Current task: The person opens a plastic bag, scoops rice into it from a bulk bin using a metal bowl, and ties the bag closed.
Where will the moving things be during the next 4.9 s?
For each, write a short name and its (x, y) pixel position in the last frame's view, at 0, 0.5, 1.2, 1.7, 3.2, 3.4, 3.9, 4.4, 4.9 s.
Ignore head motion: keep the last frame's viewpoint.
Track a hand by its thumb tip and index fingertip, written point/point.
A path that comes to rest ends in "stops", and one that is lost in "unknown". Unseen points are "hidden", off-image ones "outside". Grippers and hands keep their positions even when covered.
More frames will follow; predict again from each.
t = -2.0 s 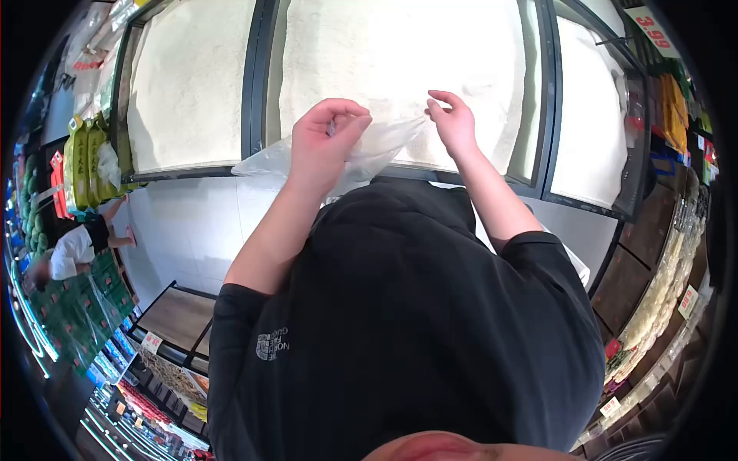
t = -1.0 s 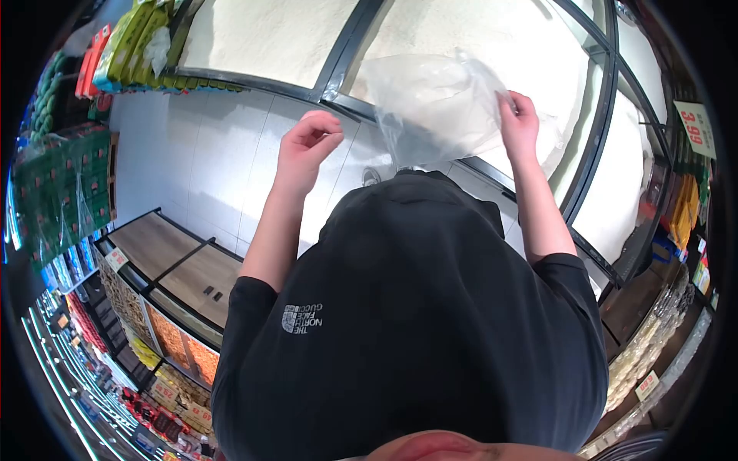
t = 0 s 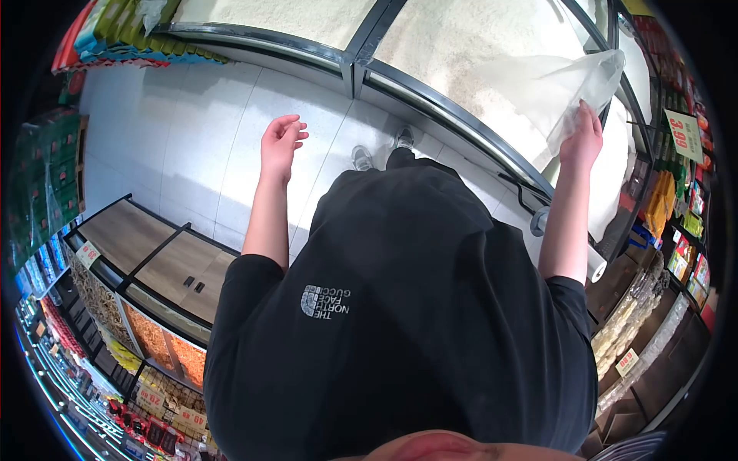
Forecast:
clear plastic bag: (548, 95) (544, 78) (554, 71) (540, 78) (514, 90) (510, 89) (520, 91) (524, 85) (488, 74)
clear plastic scoop: (560, 109) (560, 109) (560, 109) (560, 109) (566, 114) (564, 120) (592, 142) (593, 125) (583, 100)
left hand: (296, 123)/(297, 118) (499, 86)/(480, 68) (517, 39)/(511, 31) (484, 34)/(475, 10) (472, 59)/(470, 48) (467, 65)/(466, 55) (473, 64)/(484, 75) (483, 64)/(496, 57) (443, 63)/(453, 39)
right hand: (582, 106)/(581, 101) (555, 92)/(551, 81) (579, 104)/(568, 83) (567, 127)/(568, 99) (566, 115)/(557, 118) (562, 127)/(556, 131) (583, 156)/(584, 152) (591, 155)/(587, 149) (588, 136)/(584, 128)

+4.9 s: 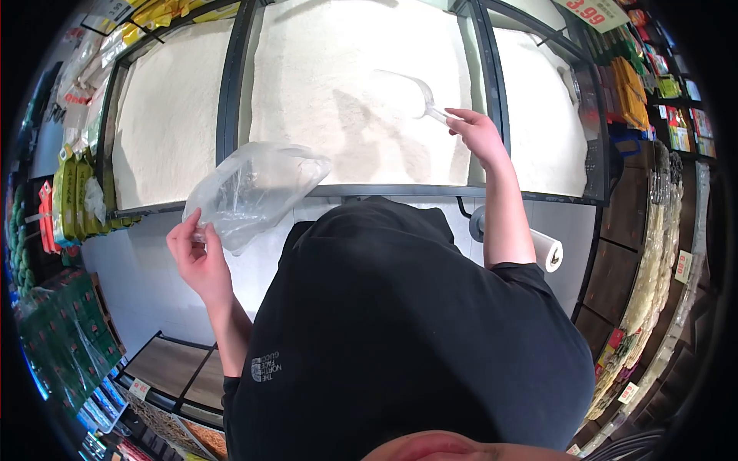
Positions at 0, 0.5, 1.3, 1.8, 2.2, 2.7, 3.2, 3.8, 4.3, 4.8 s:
clear plastic bag: (254, 194) (202, 237) (144, 258) (146, 263) (154, 255) (227, 247) (411, 302) (523, 296) (587, 305) (625, 289)
clear plastic scoop: (406, 96) (358, 88) (161, 159) (158, 174) (168, 175) (181, 191) hidden hidden hidden hidden
left hand: (209, 227)/(199, 211) (165, 268)/(147, 252) (137, 293)/(118, 276) (144, 305)/(132, 287) (151, 292)/(147, 277) (216, 274)/(227, 262) (387, 329)/(403, 323) (517, 316)/(528, 314) (582, 302)/(589, 303) (624, 281)/(632, 278)
right hand: (450, 122)/(447, 113) (410, 107)/(414, 94) (202, 150)/(203, 136) (185, 164)/(193, 153) (185, 173)/(193, 160) (297, 249)/(301, 241) (427, 344)/(425, 343) (474, 349)/(465, 350) (475, 368)/(472, 368) (613, 293)/(614, 286)

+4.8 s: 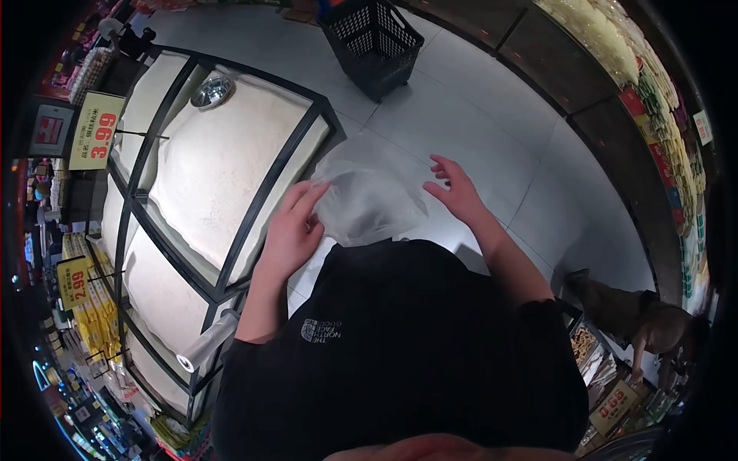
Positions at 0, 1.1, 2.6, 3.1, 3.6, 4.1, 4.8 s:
clear plastic bag: (367, 196) (302, 27) (228, 94) (225, 76) (216, 70) stops
stainless steel bowl: (212, 92) (212, 92) (208, 93) (209, 88) (206, 88) (142, 23) (194, 72)
left hand: (314, 221)/(327, 183) (294, 32)/(262, 24) (244, 86)/(223, 108) (238, 71)/(217, 95) (226, 69)/(207, 90) (227, 69)/(208, 89) (228, 62)/(208, 81)
right hand: (424, 184)/(431, 159) (334, 28)/(322, 23) (191, 94)/(185, 98) (193, 91)/(190, 91) (195, 80)/(189, 84) (134, 38)/(123, 45) (180, 92)/(178, 100)

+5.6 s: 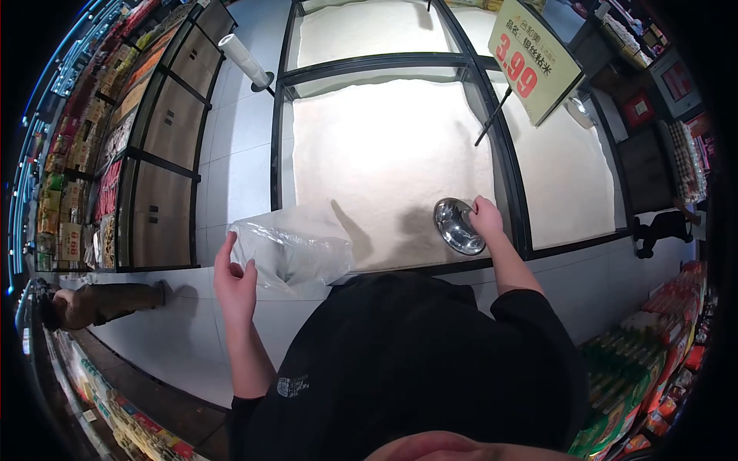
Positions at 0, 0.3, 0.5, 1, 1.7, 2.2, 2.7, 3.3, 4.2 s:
clear plastic bag: (291, 248) (261, 235) (249, 230) (271, 241) (295, 244) (319, 229) (318, 231) (353, 214) (302, 219)
stainless steel bowl: (459, 226) (442, 205) (417, 203) (411, 226) (408, 231) (430, 207) (410, 225) (405, 230) (384, 208)
left hand: (251, 265)/(231, 234) (215, 251)/(191, 221) (204, 248)/(180, 220) (239, 245)/(216, 216) (265, 252)/(246, 219) (299, 225)/(284, 191) (355, 219)/(352, 181) (377, 229)/(396, 205) (369, 266)/(382, 250)
right hand: (474, 211)/(478, 208) (454, 211)/(457, 207) (433, 217)/(433, 212) (432, 229)/(418, 211) (433, 231)/(428, 213) (454, 228)/(458, 206) (453, 245)/(445, 221) (435, 254)/(434, 232) (391, 233)/(403, 227)

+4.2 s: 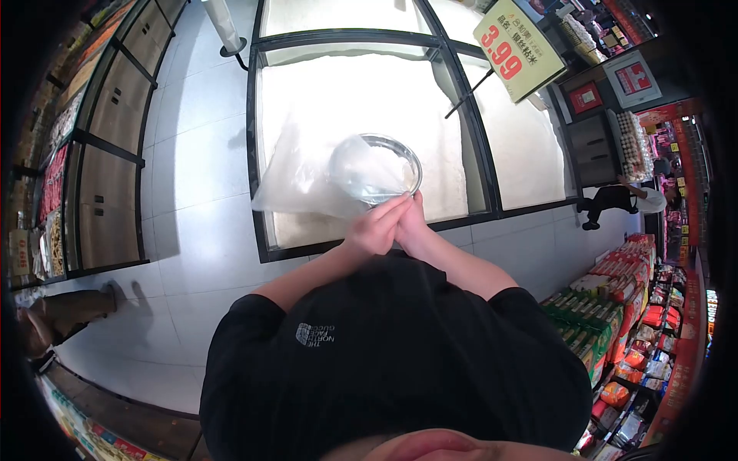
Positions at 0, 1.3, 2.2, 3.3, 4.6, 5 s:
clear plastic bag: (317, 173) (417, 168) (377, 182) (440, 179) (326, 195) (325, 193)
stainless steel bowl: (376, 169) (438, 196) (439, 189) stops
left hand: (391, 217)/(407, 200) (387, 176)/(383, 137) (365, 193)/(364, 158) (417, 183)/(411, 153) (282, 179)/(278, 183) (294, 183)/(286, 184)
right hand: (396, 190)/(403, 185) (463, 187)/(473, 176) (382, 163)/(389, 150) (459, 147)/(459, 140) (338, 162)/(321, 134) (352, 172)/(352, 153)

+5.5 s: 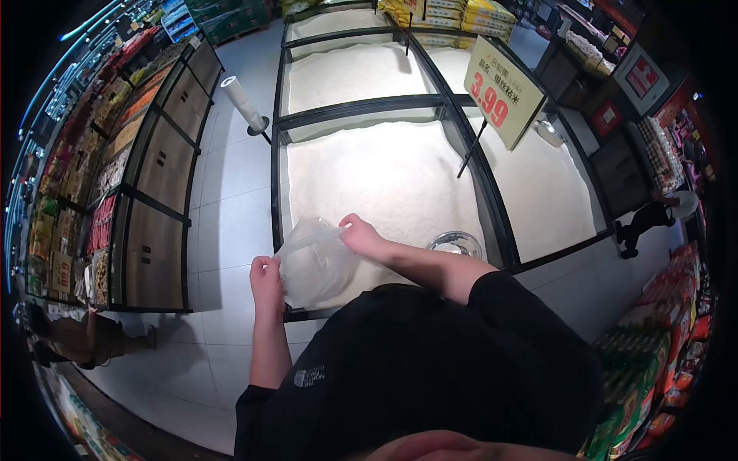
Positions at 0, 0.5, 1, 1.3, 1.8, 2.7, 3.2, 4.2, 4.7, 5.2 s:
clear plastic bag: (314, 260) (298, 278) (299, 261) (309, 265) (319, 260) (346, 262) (392, 253) (417, 234) (391, 218) (348, 212)
stainless steel bowl: (454, 250) (454, 250) (454, 250) (454, 250) (454, 250) (454, 250) (452, 258) (446, 243) (417, 244) (399, 227)
left hand: (276, 257)/(271, 265) (266, 265)/(269, 277) (278, 263)/(284, 276) (275, 270)/(283, 280) (289, 269)/(294, 278) (302, 262)/(310, 269) (349, 251)/(352, 258) (412, 220)/(409, 224) (429, 241)/(425, 238) (413, 244)/(407, 240)
right hand: (340, 237)/(342, 226) (311, 252)/(308, 242) (309, 281)/(305, 282) (345, 272)/(346, 268) (323, 280)/(321, 268) (389, 273)/(386, 258) (463, 242)/(473, 224) (476, 231)/(462, 222) (449, 242)/(439, 231) (422, 241)/(425, 227)

